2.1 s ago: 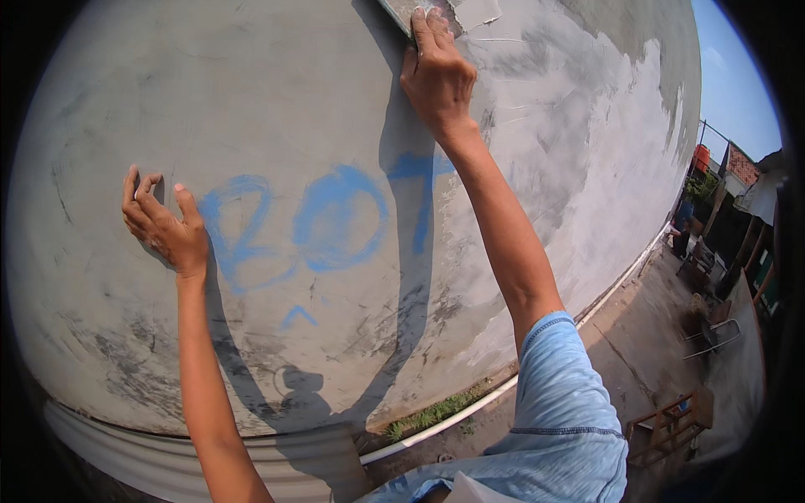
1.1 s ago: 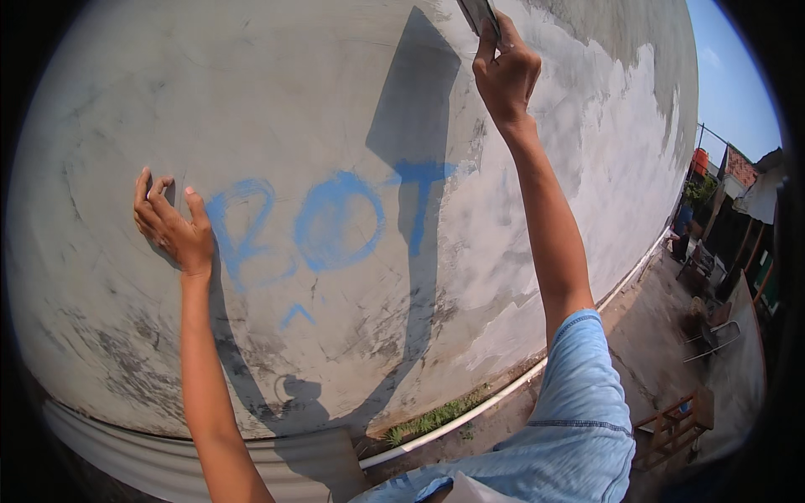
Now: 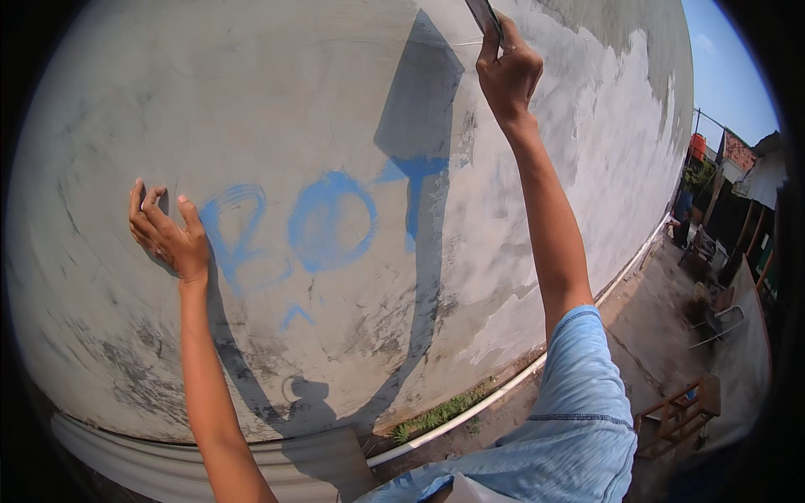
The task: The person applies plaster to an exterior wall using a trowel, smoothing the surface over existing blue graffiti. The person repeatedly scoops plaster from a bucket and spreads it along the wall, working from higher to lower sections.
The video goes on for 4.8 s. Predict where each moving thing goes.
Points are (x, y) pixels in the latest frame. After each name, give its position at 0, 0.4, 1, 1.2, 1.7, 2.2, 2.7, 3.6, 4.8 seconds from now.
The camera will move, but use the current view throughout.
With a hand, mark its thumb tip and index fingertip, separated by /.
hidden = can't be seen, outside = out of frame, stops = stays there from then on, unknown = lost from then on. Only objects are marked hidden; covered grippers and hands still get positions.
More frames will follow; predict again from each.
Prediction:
flat rectangular plastering trowel: (484, 15) (489, 21) (558, 6) (511, 11) outside (296, 64) (389, 42) (446, 230) hidden
left hand: (178, 197)/(163, 187) (182, 197)/(165, 188) (183, 198)/(166, 189) (180, 199)/(163, 189) (180, 197)/(163, 187) (186, 194)/(170, 186) (188, 202)/(173, 192) (143, 238)/(128, 234) outside
right hand: (485, 31)/(482, 16) (489, 31)/(489, 17) (557, 22)/(556, 21) (509, 20)/(510, 11) (397, 4)/outside (327, 102)/(310, 76) (403, 58)/(406, 67) (421, 213)/(343, 218) unknown

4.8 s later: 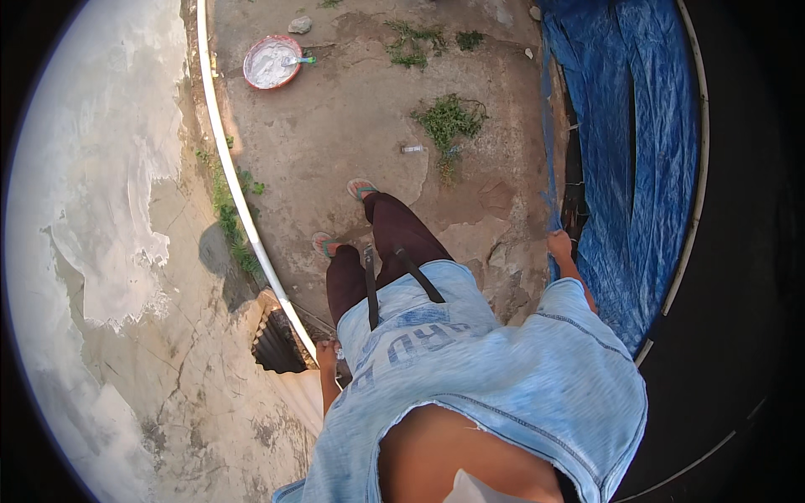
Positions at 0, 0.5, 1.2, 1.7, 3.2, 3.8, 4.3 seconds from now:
flat rectangular plastering trowel: hidden (552, 132) (552, 132) (552, 132) (559, 155) (547, 111) (396, 193)
left hand: (330, 340)/(329, 343) (309, 268)/(296, 265) (369, 268)/(359, 270) (490, 248)/(466, 248) (568, 249)/(562, 262) (507, 196)/(502, 205) (405, 299)/(408, 295)
right hand: (550, 233)/(551, 239) (407, 285)/(414, 289) (471, 323)/(464, 323) (525, 297)/(521, 297) (553, 164)/(553, 164) (532, 105)/(529, 105) (416, 163)/(416, 168)

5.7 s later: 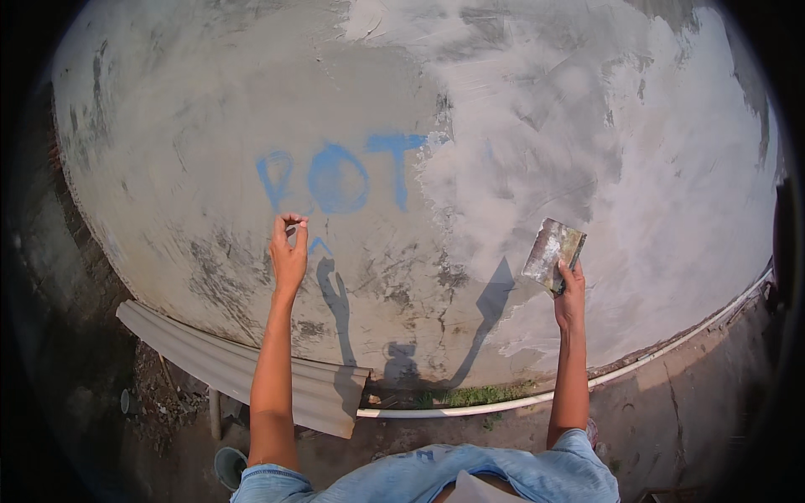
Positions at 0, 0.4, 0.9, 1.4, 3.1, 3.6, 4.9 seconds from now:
flat rectangular plastering trowel: (553, 255) outside outside outside (317, 23) (316, 97) (342, 192)
left hand: (300, 222)/(298, 218) (259, 166)/(242, 150) stops
right hand: (561, 260)/(561, 245) (488, 10)/outside (382, 24)/outside (390, 27)/(404, 21) (315, 50)/(302, 29) (299, 110)/(277, 97) (348, 200)/(335, 183)

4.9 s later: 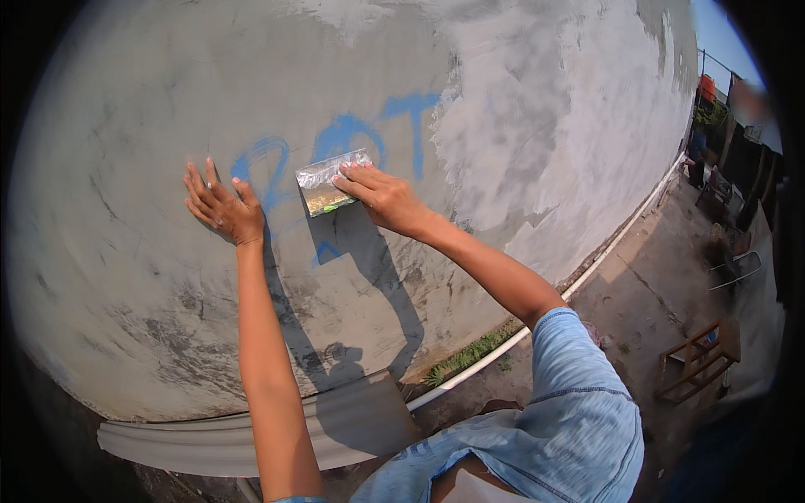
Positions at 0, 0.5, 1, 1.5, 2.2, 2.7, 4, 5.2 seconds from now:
flat rectangular plastering trowel: (333, 182) (411, 231) (613, 453) (612, 430) (636, 402) (638, 366) (610, 415) (538, 343)
left hand: (232, 180)/(208, 158) (233, 180)/(211, 161) (383, 396)/(377, 400) (490, 448)/(482, 451) (566, 373)/(556, 380) (590, 371)/(583, 376) (553, 436)/(545, 450) (538, 342)/(536, 345)
right hand: (359, 185)/(340, 169) (415, 248)/(424, 251) (616, 448)/(611, 454) (613, 435)/(615, 436) (642, 401)/(642, 406) (642, 363)/(644, 365) (619, 409)/(612, 419) (584, 352)/(588, 345)

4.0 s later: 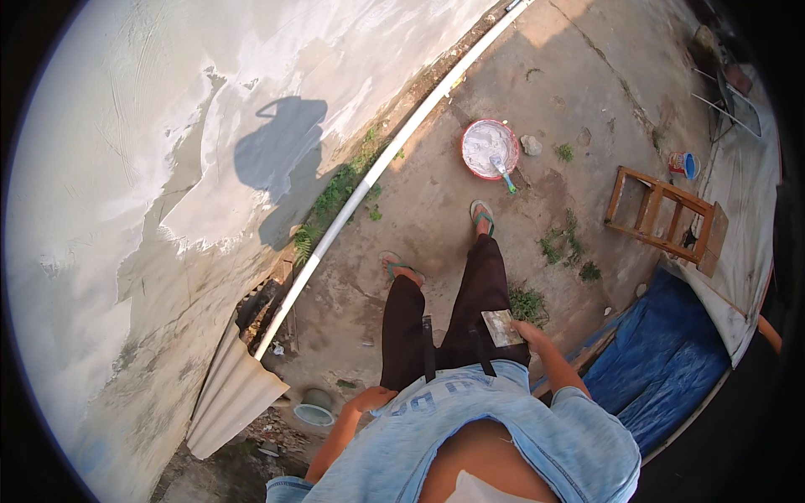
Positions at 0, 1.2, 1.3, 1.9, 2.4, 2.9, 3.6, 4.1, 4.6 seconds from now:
flat rectangular plastering trowel: (502, 328) (413, 167) (419, 170) (435, 172) (434, 176) (434, 174) (451, 155) stops
putty knife with teal handle: (504, 175) (494, 164) (501, 166) (504, 158) (497, 154) (485, 143) (481, 161) (473, 167) (483, 166)
left hand: (396, 395)/(395, 400) (409, 170)/(412, 168) (412, 173)/(412, 171) (431, 177)/(429, 175) (426, 173)/(427, 171) (428, 177)/(427, 171) (443, 150)/(442, 141) (448, 153)/(450, 145) (452, 153)/(455, 146)
right hand: (513, 329)/(507, 329) (491, 172)/(496, 162) (502, 179)/(507, 171) (510, 167)/(514, 162) (502, 161)/(505, 157) (489, 152)/(495, 147) (488, 176)/(489, 169) stops

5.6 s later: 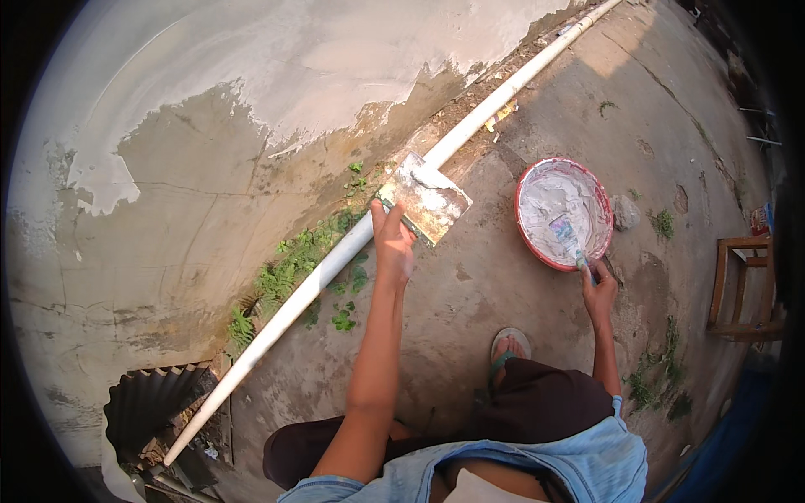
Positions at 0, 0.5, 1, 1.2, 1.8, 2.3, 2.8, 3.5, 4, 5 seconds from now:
flat rectangular plastering trowel: (425, 199) (410, 177) (362, 173) (435, 146) (480, 97) (445, 87) (476, 90) (450, 84) (476, 83) (479, 77)
left hand: (399, 204)/(388, 192) (398, 196)/(384, 184) (349, 188)/(349, 196) (313, 203)/(299, 204) (308, 316)/(305, 294) (325, 331)/(321, 312) (331, 306)/(327, 290) (338, 303)/(330, 285) (330, 317)/(319, 303) (334, 312)/(324, 297)
right hand: (582, 271)/(589, 258) (411, 215)/(410, 214) (381, 172)/(378, 178) (447, 141)/(443, 145) (482, 96)/(481, 105) (435, 94)/(448, 88) (480, 96)/(492, 94) (455, 93)/(458, 94) (480, 70)/(482, 77) (480, 76)/(481, 84)

